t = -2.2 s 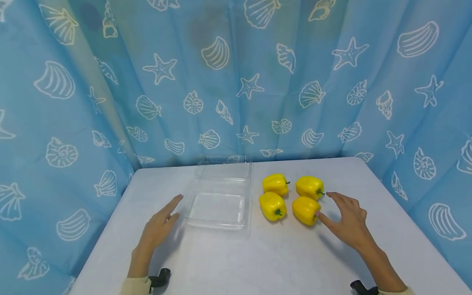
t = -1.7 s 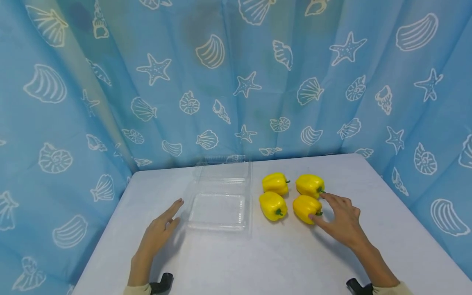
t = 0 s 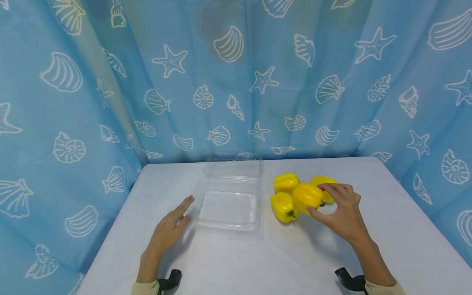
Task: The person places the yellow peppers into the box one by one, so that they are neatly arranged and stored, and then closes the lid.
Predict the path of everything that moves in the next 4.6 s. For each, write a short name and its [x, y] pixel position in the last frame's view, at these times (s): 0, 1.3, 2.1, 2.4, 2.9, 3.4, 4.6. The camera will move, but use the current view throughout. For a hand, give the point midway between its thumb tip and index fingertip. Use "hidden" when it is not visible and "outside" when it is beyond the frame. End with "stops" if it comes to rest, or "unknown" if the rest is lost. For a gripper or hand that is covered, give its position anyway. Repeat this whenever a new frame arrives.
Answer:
yellow bell pepper: [307, 197] [263, 190] [235, 189] [228, 190] [221, 191] [217, 191] [214, 191]
right hand: [312, 196] [269, 188] [241, 186] [234, 187] [226, 188] [223, 188] [218, 188]

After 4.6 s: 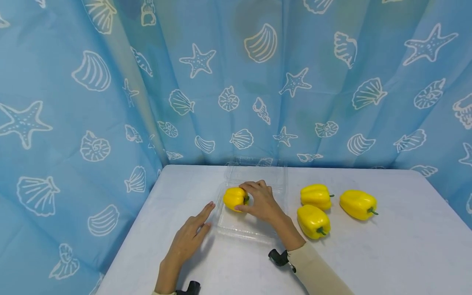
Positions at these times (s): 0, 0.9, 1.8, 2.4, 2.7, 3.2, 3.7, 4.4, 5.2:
yellow bell pepper: [313, 221] [313, 221] [313, 221] [313, 221] [313, 221] [313, 221] [323, 223] [322, 222] [322, 216]
right hand: [240, 195] [258, 188] [287, 193] [300, 200] [306, 204] [314, 209] [314, 211] [315, 215] [316, 210]

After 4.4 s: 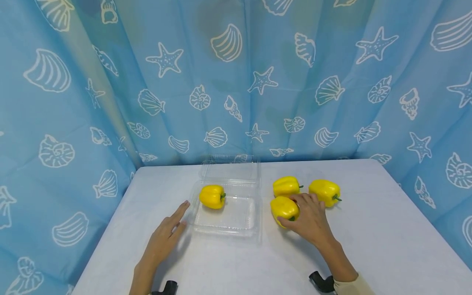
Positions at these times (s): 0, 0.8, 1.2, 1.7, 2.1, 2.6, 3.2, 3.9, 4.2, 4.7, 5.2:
yellow bell pepper: [285, 211] [283, 205] [282, 201] [278, 196] [272, 196] [264, 192] [255, 189] [247, 188] [245, 188] [241, 188] [240, 191]
right hand: [286, 205] [286, 201] [285, 198] [281, 195] [275, 194] [268, 191] [260, 189] [252, 187] [250, 186] [246, 186] [244, 188]

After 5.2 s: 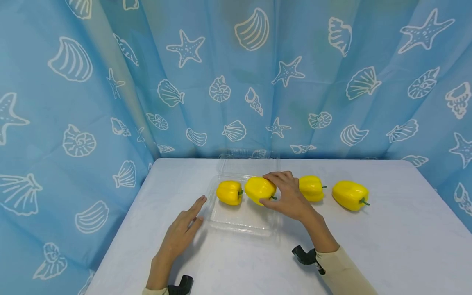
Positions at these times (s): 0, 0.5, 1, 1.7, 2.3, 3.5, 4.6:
right hand: [264, 187] [262, 190] [261, 192] [262, 190] [276, 185] [315, 178] [348, 177]

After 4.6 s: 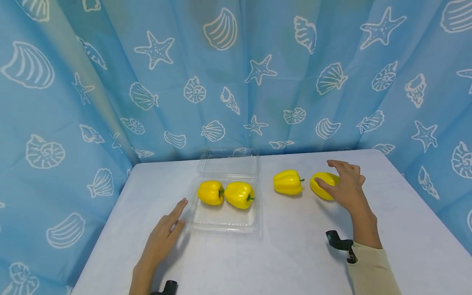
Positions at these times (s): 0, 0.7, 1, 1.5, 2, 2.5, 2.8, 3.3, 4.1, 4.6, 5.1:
yellow bell pepper: [324, 185] [324, 185] [324, 185] [327, 185] [327, 182] [328, 179] [327, 177] [325, 176] [316, 175] [310, 175] [303, 174]
right hand: [322, 170] [329, 173] [329, 176] [328, 180] [329, 178] [330, 174] [330, 173] [328, 172] [319, 172] [314, 171] [308, 172]

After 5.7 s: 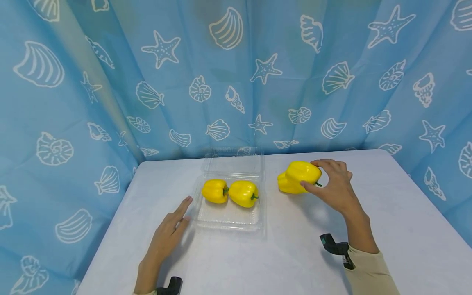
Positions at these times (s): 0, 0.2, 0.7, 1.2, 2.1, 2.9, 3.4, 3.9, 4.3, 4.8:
yellow bell pepper: [303, 174] [301, 173] [297, 173] [292, 175] [281, 178] [267, 182] [260, 183] [247, 187] [239, 191] [223, 195]
right hand: [307, 172] [305, 172] [301, 173] [296, 174] [286, 176] [272, 181] [265, 181] [253, 185] [244, 188] [229, 192]

